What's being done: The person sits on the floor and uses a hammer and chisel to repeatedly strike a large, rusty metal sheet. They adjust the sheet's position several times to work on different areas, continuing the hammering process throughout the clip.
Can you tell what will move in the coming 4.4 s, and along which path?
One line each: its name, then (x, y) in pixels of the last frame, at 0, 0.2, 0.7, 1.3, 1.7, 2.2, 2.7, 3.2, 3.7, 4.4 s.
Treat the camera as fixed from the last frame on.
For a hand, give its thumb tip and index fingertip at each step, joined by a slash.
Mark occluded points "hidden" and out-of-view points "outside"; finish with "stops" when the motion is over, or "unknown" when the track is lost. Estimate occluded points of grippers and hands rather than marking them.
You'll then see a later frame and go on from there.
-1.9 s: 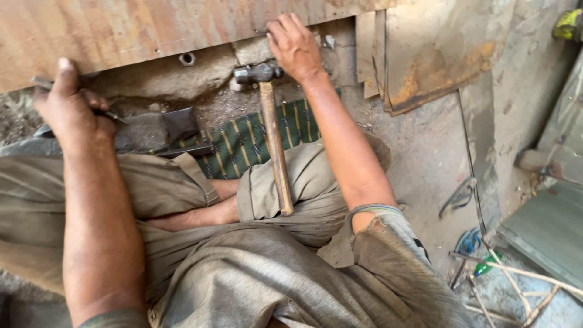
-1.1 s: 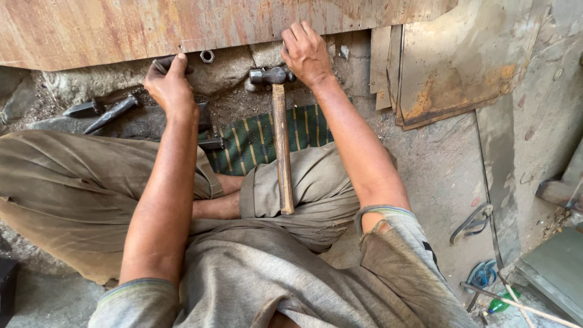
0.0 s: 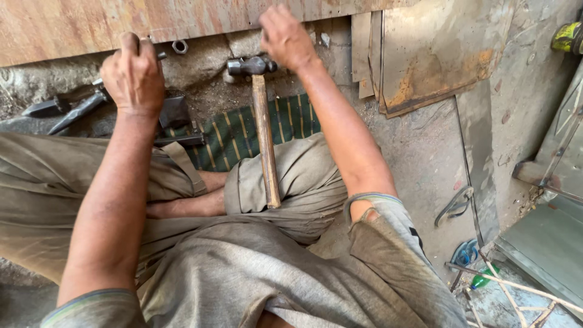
large rusty metal sheet: (182, 18) (181, 19) (183, 19) (176, 11) (190, 8) outside outside (206, 9) (236, 41) (309, 131)
ball-peen hammer with wooden handle: (262, 128) (262, 128) (262, 128) (262, 128) (274, 127) (272, 122) (274, 121) (273, 125) (272, 125) (296, 125)
thin steel chisel: (129, 69) (125, 69) (120, 63) (136, 43) (137, 65) (178, 65) outside (14, 24) (93, 25) (147, 22)
left hand: (137, 45)/(137, 50) (140, 50)/(138, 48) (144, 53)/(137, 50) (138, 41)/(134, 40) (157, 48)/(150, 45) (152, 56)/(149, 61) outside outside (131, 25)/(121, 25) (136, 21)/(121, 15)
right hand: (264, 26)/(265, 18) (271, 13)/(274, 7) (262, 26)/(265, 22) (261, 118)/(285, 94) (258, 129)/(282, 98) (258, 124)/(279, 97) (257, 125)/(279, 98) (254, 127)/(276, 101) (257, 129)/(275, 103) (287, 139)/(284, 136)

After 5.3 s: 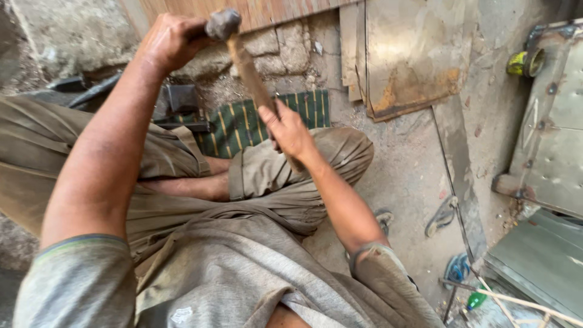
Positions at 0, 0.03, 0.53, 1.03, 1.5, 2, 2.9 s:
large rusty metal sheet: (260, 11) (260, 11) (260, 11) outside outside outside (381, 60)
ball-peen hammer with wooden handle: (258, 89) (262, 86) (281, 99) (393, 49) (251, 48) (229, 49) (294, 168)
thin steel chisel: (200, 31) (200, 28) (143, 1) outside hidden hidden hidden
left hand: (215, 40)/(211, 33) (212, 36)/(209, 29) (162, 7)/(159, 1) (149, 2)/outside outside outside (307, 105)/(306, 108)
right hand: (265, 103)/(266, 120) (269, 105)/(269, 120) (285, 121)/(278, 126) (317, 120)/(300, 94) (260, 85)/(257, 86) (246, 85)/(252, 91) (375, 152)/(370, 142)

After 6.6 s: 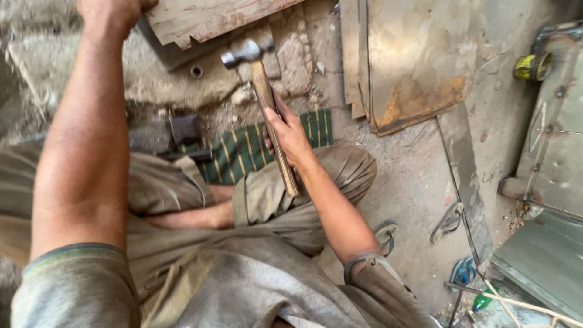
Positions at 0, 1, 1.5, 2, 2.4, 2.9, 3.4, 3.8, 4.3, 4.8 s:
large rusty metal sheet: (219, 14) (217, 31) (226, 37) (217, 39) (214, 40) (214, 40) (210, 32) (232, 15) (228, 6) (216, 13)
ball-peen hammer with wooden handle: (271, 114) (260, 143) (269, 151) (289, 131) (284, 129) (279, 116) (268, 128) (259, 107) (230, 87) (264, 116)
thin steel chisel: hidden hidden (170, 43) (171, 41) (198, 53) (189, 57) (108, 16) (120, 18) (134, 20) (119, 19)
left hand: (148, 7)/outside (157, 22)/(125, 15) (157, 23)/(142, 5) (159, 20)/(156, 9) (209, 57)/(197, 52) (204, 60)/(198, 52) (122, 10)/(103, 0) (147, 7)/(119, 5) (156, 27)/(113, 16) (137, 27)/(126, 33)
right hand: (262, 106)/(269, 84) (260, 131)/(256, 124) (265, 168)/(263, 164) (288, 157)/(280, 155) (294, 154)/(287, 152) (283, 137)/(281, 137) (275, 150)/(272, 153) (272, 144)/(269, 141) (246, 116)/(249, 113) (267, 129)/(259, 141)

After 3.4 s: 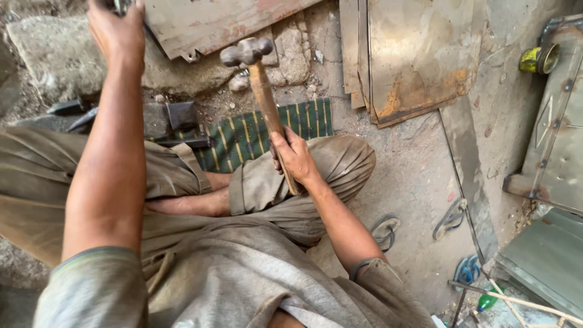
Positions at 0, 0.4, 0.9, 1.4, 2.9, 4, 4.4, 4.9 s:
large rusty metal sheet: (214, 20) (235, 5) outside (221, 1) (227, 22) (213, 7) (220, 8) (173, 15)
ball-peen hammer with wooden handle: (268, 109) (260, 87) (237, 72) (266, 99) (283, 119) (270, 95) (400, 115) (271, 128)
thin steel chisel: (118, 6) (129, 9) (142, 12) (128, 9) (166, 26) (125, 32) (126, 26) (77, 32)
left hand: (131, 0)/outside outside (163, 18)/(122, 7) (145, 17)/(135, 23) (162, 21)/(134, 1) (152, 38)/(134, 40) (152, 33)/(127, 34) (96, 25)/(71, 21)
right hand: (275, 134)/(272, 139) (271, 126)/(269, 125) (247, 100)/(250, 100) (267, 114)/(259, 128) (289, 139)/(279, 150) (278, 121)/(273, 126) (277, 101)/(270, 98) (275, 126)/(265, 143)

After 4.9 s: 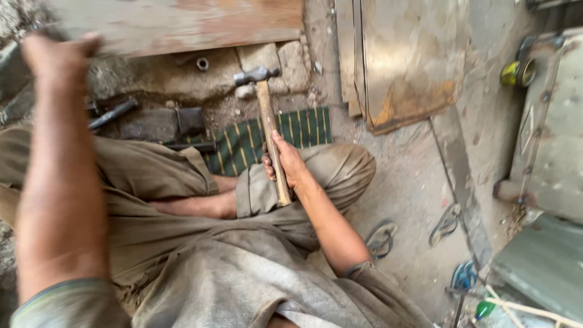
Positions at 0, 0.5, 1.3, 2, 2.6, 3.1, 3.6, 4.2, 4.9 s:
large rusty metal sheet: (173, 24) (161, 33) (148, 33) (148, 33) (156, 29) (121, 19) (117, 26) stops
ball-peen hammer with wooden handle: (270, 132) (279, 140) (292, 144) (350, 126) (296, 107) (219, 87) (286, 133) (290, 130) (488, 164)
thin steel chisel: (78, 41) (21, 50) (168, 40) (208, 45) (139, 75) (115, 52) (10, 44) (44, 53) (195, 35)
left hand: (97, 34)/(72, 30) (63, 50)/(42, 43) (155, 31)/(148, 26) (213, 50)/(211, 46) (153, 58)/(152, 69) (130, 43)/(117, 53) (31, 28)/(27, 30) (33, 35)/(41, 44) (205, 42)/(198, 39)
right hand: (274, 130)/(264, 147) (274, 131)/(263, 148) (291, 145)/(280, 159) (281, 126)/(288, 121) (306, 137)/(288, 136) (246, 117)/(247, 121) (287, 130)/(274, 148) (287, 130)/(273, 148) (398, 167)/(379, 148)

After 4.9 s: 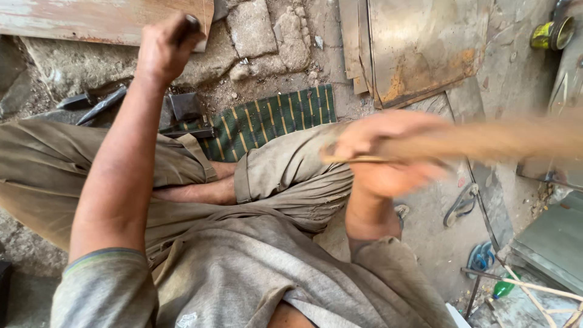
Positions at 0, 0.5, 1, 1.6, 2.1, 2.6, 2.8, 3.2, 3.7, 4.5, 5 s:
large rusty metal sheet: (100, 18) (100, 18) outside outside outside outside outside outside outside hidden hidden
ball-peen hammer with wooden handle: (492, 141) (295, 90) (370, 33) (204, 47) (305, 169) stops
thin steel chisel: (189, 24) (171, 17) (108, 18) (104, 14) (182, 92) (94, 164) outside outside hidden hidden (379, 76)
shiny metal sheet with rusty end: (426, 47) (426, 47) (426, 47) (426, 47) (426, 47) (426, 47) (426, 47) (426, 47) (426, 47) (527, 31) outside
left hand: (199, 30)/(192, 28) (174, 28)/(172, 23) (143, 27)/(117, 24) (127, 6)/(102, 8) (188, 79)/(186, 84) (106, 143)/(110, 147) outside outside outside (267, 33)/(263, 33) (388, 85)/(375, 89)
right hand: (395, 150)/(373, 130) (300, 121)/(294, 132) (328, 109)/(315, 96) (248, 88)/(255, 91) (319, 90)/(301, 89) (259, 127)/(252, 118) (177, 32)/(167, 25) (119, 29)/(109, 31) outside (430, 83)/(426, 82) (423, 81)/(410, 84)

